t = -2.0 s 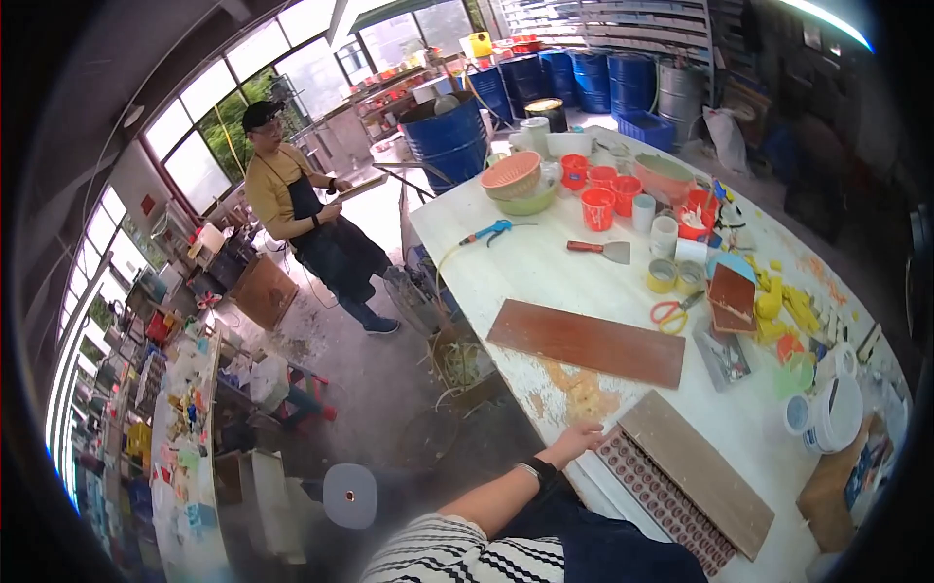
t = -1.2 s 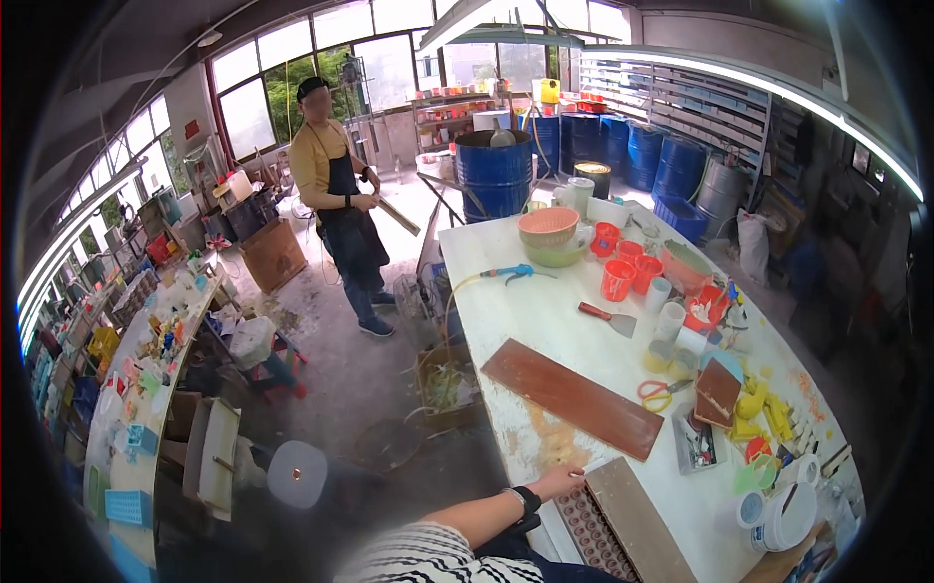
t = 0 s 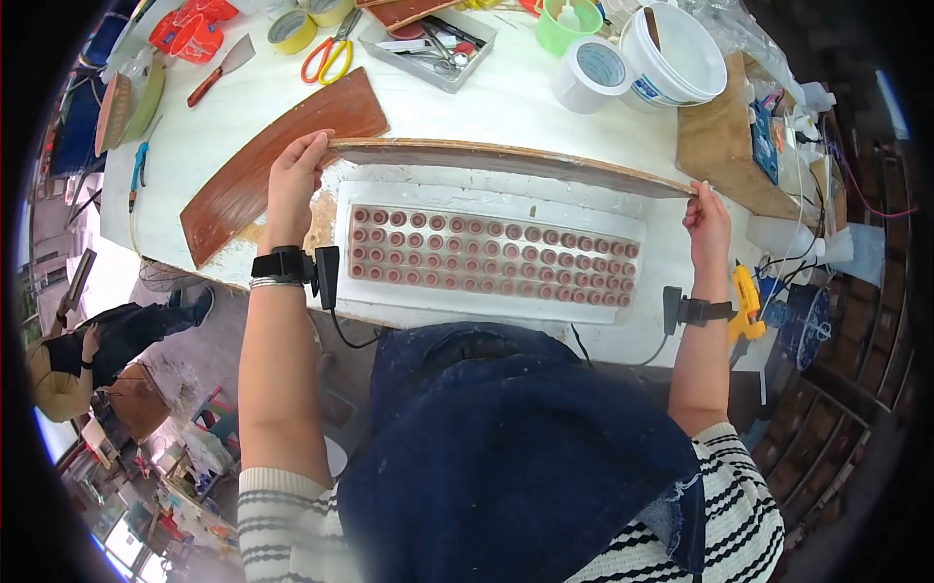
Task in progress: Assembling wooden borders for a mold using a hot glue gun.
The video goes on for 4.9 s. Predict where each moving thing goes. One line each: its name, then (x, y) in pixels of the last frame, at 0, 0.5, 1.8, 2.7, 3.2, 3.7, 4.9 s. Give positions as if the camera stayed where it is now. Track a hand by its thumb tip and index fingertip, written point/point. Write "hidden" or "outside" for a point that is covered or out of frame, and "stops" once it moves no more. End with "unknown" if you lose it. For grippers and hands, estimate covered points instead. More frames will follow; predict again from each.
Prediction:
long grey-brown wooden board: (511, 157) (506, 151) (622, 79) (210, 419) (181, 477) (188, 452) (233, 513)
bunch of dried glue scraps: hidden hidden hidden hidden (218, 386) (244, 452) (214, 446)
left hand: (322, 137)/(332, 134) (318, 135)/(329, 140) (98, 160)/(125, 104) (219, 478)/(206, 451) (205, 484)/(186, 460) (198, 482)/(187, 460) (263, 539)/(245, 525)
right hand: (704, 186)/(690, 184) (704, 182)/(681, 181) (841, 233)/(811, 179) (322, 464)/(274, 391) (245, 445)/(230, 426) (273, 462)/(275, 455) (203, 445)/(207, 443)

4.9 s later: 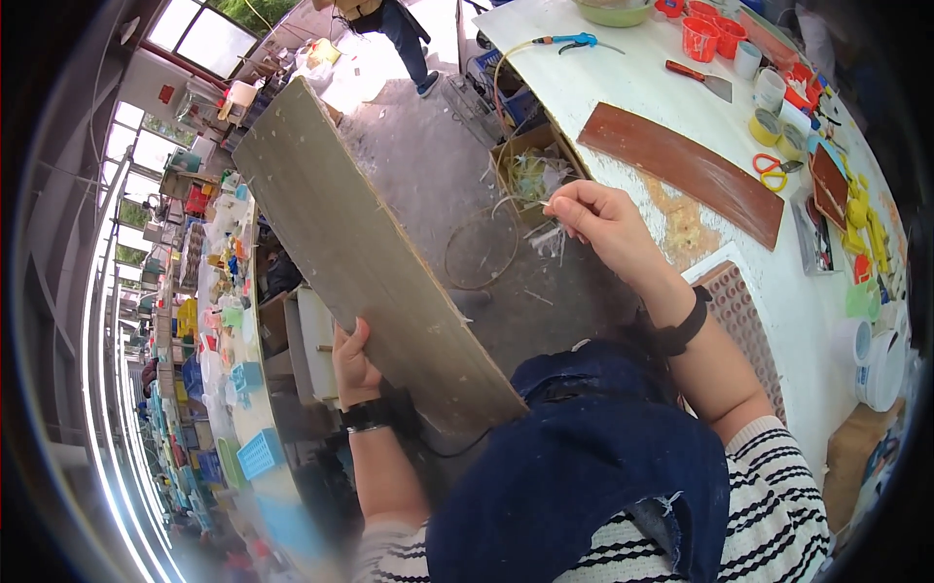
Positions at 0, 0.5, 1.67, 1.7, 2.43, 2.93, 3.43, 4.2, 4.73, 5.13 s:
long grey-brown wooden board: (372, 270) (375, 257) (370, 244) (370, 243) (380, 245) (385, 247) (377, 253) (373, 248) stops
bunch of dried glue scraps: (552, 233) (472, 309) (455, 264) (454, 262) (485, 272) (489, 235) (467, 249) (460, 219) (380, 93) (370, 83)
left hand: (362, 318)/(356, 288) (367, 318)/(363, 286) (366, 315)/(363, 285) (367, 315)/(364, 284) (373, 310)/(368, 278) (380, 311)/(373, 281) (381, 320)/(377, 287) (378, 321)/(375, 289) (384, 324)/(382, 294) (385, 326)/(382, 295)
right hand: (550, 219)/(543, 223) (472, 330)/(477, 322) (459, 272)/(466, 272) (456, 271)/(461, 271) (476, 327)/(494, 314) (491, 246)/(491, 241) (466, 275)/(467, 271) (457, 200)/(458, 200) (359, 81)/(363, 93) (359, 80)/(371, 86)

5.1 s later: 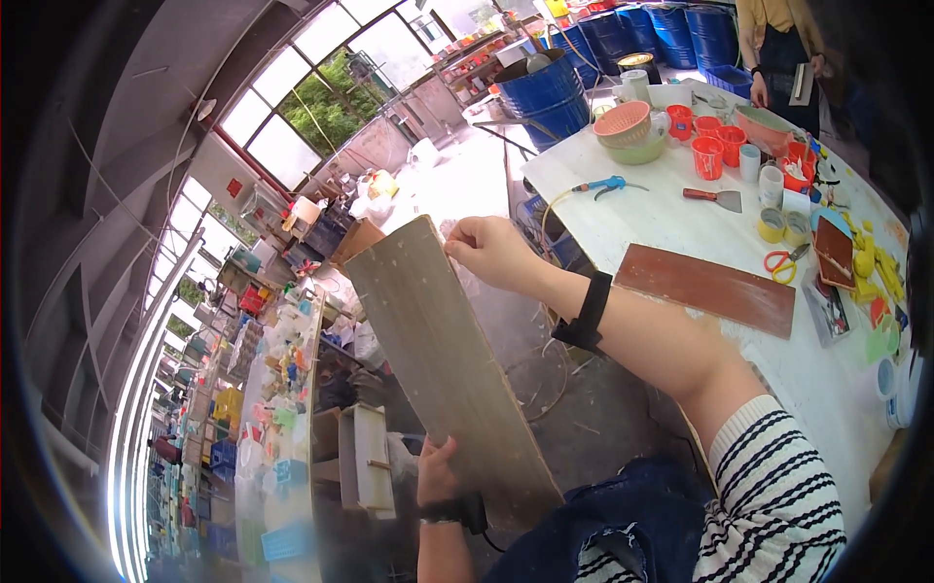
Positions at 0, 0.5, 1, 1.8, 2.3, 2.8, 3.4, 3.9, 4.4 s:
long grey-brown wooden board: (450, 372) (458, 371) (449, 372) (470, 368) (449, 379) (446, 380) (440, 381) stops
bunch of dried glue scraps: (455, 251) (471, 254) (441, 254) (443, 274) (445, 287) (434, 261) (467, 340) (506, 406) (506, 418)
left hand: (454, 437)/(451, 414) (456, 434)/(456, 410) (453, 437)/(449, 413) (465, 438)/(460, 412) (455, 445)/(452, 422) (452, 445)/(448, 422) (446, 447)/(443, 424) stops
right hand: (448, 248)/(455, 252) (474, 228)/(475, 239) (435, 234)/(436, 241) (439, 220)/(454, 233) (437, 273)/(435, 280) (435, 270)/(446, 266) (462, 305)/(461, 309) (497, 397)/(500, 393) (504, 412)/(501, 406)

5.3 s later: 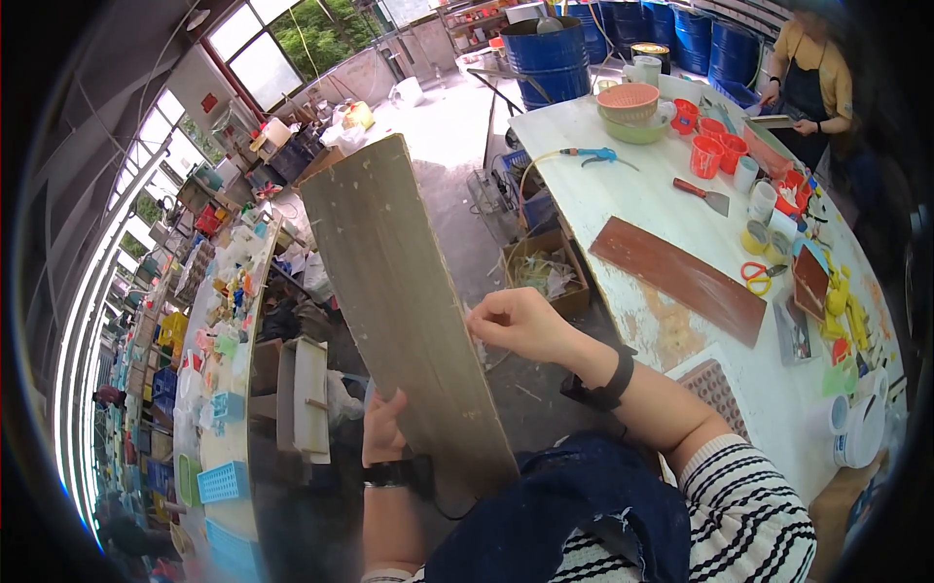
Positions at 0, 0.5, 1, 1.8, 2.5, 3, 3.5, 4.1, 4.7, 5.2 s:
bunch of dried glue scraps: (476, 335) (500, 325) (484, 318) (504, 327) (498, 328) (506, 319) (484, 363) (471, 339) (488, 346) (514, 292)
right hand: (473, 326)/(473, 329) (498, 319)/(499, 322) (483, 315)/(478, 316) (503, 313)/(503, 323) (493, 319)/(503, 324) (509, 315)/(504, 319) (479, 354)/(481, 353) (471, 340)/(469, 334) (488, 339)/(484, 337) (474, 335)/(480, 333)

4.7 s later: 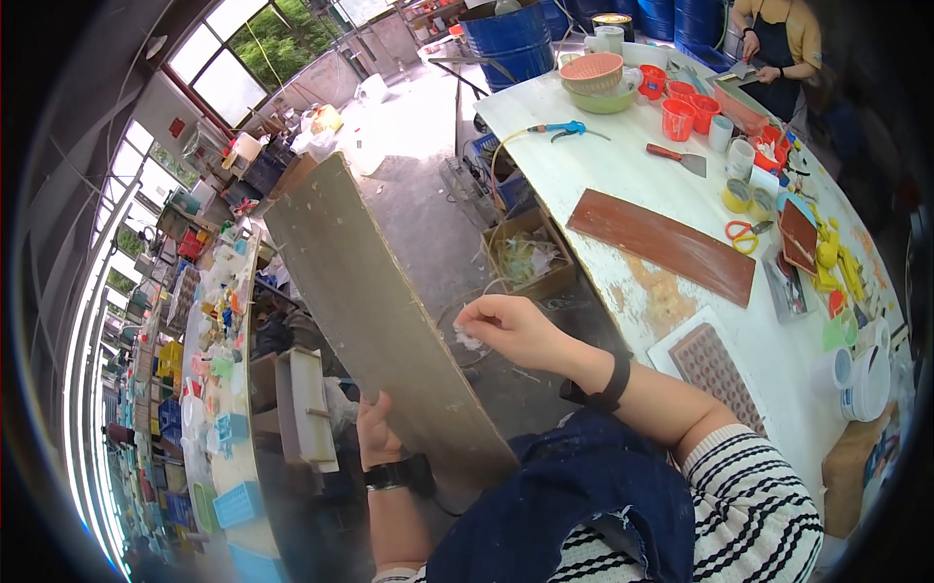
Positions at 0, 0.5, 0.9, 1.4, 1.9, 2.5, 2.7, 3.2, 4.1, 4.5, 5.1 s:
long grey-brown wooden board: (382, 326) (387, 317) (393, 325) (388, 303) (407, 266) (418, 202) (435, 194) (502, 229) (608, 294) (613, 303) (572, 304)
red-handled putty knife: (679, 157) (679, 157) (679, 157) (679, 157) (679, 157) (677, 172) (657, 170) (651, 329) (786, 514) (790, 499) (787, 452)
bunch of dried glue scraps: (468, 337) (491, 278) (504, 244) hidden hidden hidden hidden hidden hidden hidden hidden
left hand: (384, 391)/(380, 362) (384, 383)/(386, 357) (383, 379)/(387, 358) (378, 356)/(381, 340) (399, 298)/(403, 300) (406, 224)/(398, 235) (422, 227)/(419, 237) (478, 282)/(487, 287) (597, 346)/(599, 345) (613, 323)/(615, 325) (561, 320)/(576, 322)
right hand: (467, 330)/(464, 328) (452, 328)/(459, 325) (512, 252)/(512, 231) (494, 226)/(492, 225) (632, 169)/(627, 170) (660, 158)/(663, 163) (635, 160)/(641, 161) (623, 371)/(651, 342) (780, 530)/(779, 527) (786, 515)/(785, 511) (787, 469)/(786, 459)

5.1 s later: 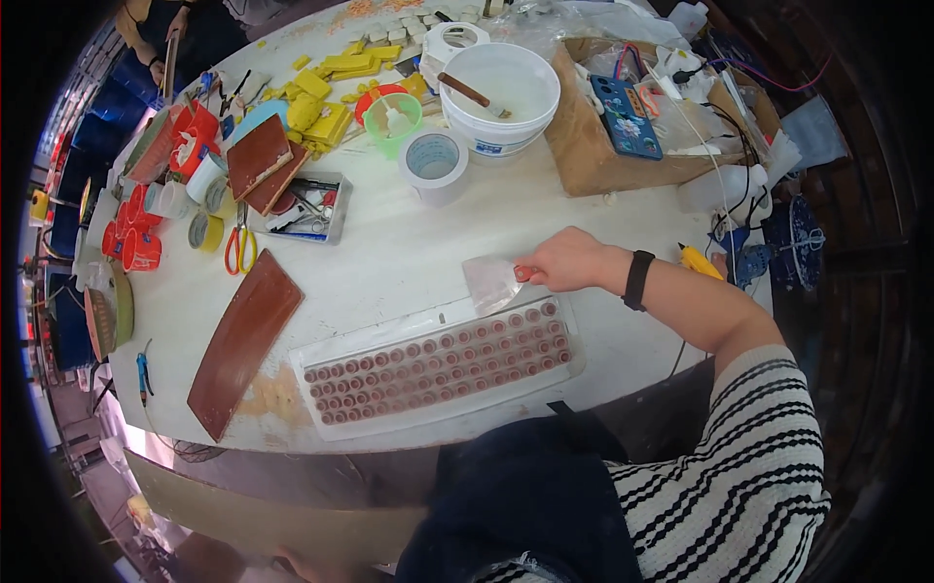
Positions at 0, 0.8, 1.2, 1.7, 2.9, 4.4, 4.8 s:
long grey-brown wooden board: (270, 522) (294, 506) (294, 510) (296, 510) (303, 512) (258, 456) (365, 451)
red-handled putty knife: (511, 278) (392, 311) (339, 328) (275, 342) (435, 245) stops
left hand: (282, 538)/(286, 515) (290, 533)/(293, 511) (294, 536)/(296, 514) (298, 538)/(299, 518) (302, 536)/(303, 516) (268, 492)/(266, 466) (384, 511)/(360, 462)
right hand: (537, 280)/(524, 271) (412, 315)/(411, 309) (357, 334)/(355, 327) (281, 351)/(297, 354) (341, 430)/(346, 426) (387, 454)/(381, 431) (519, 517)/(491, 488)

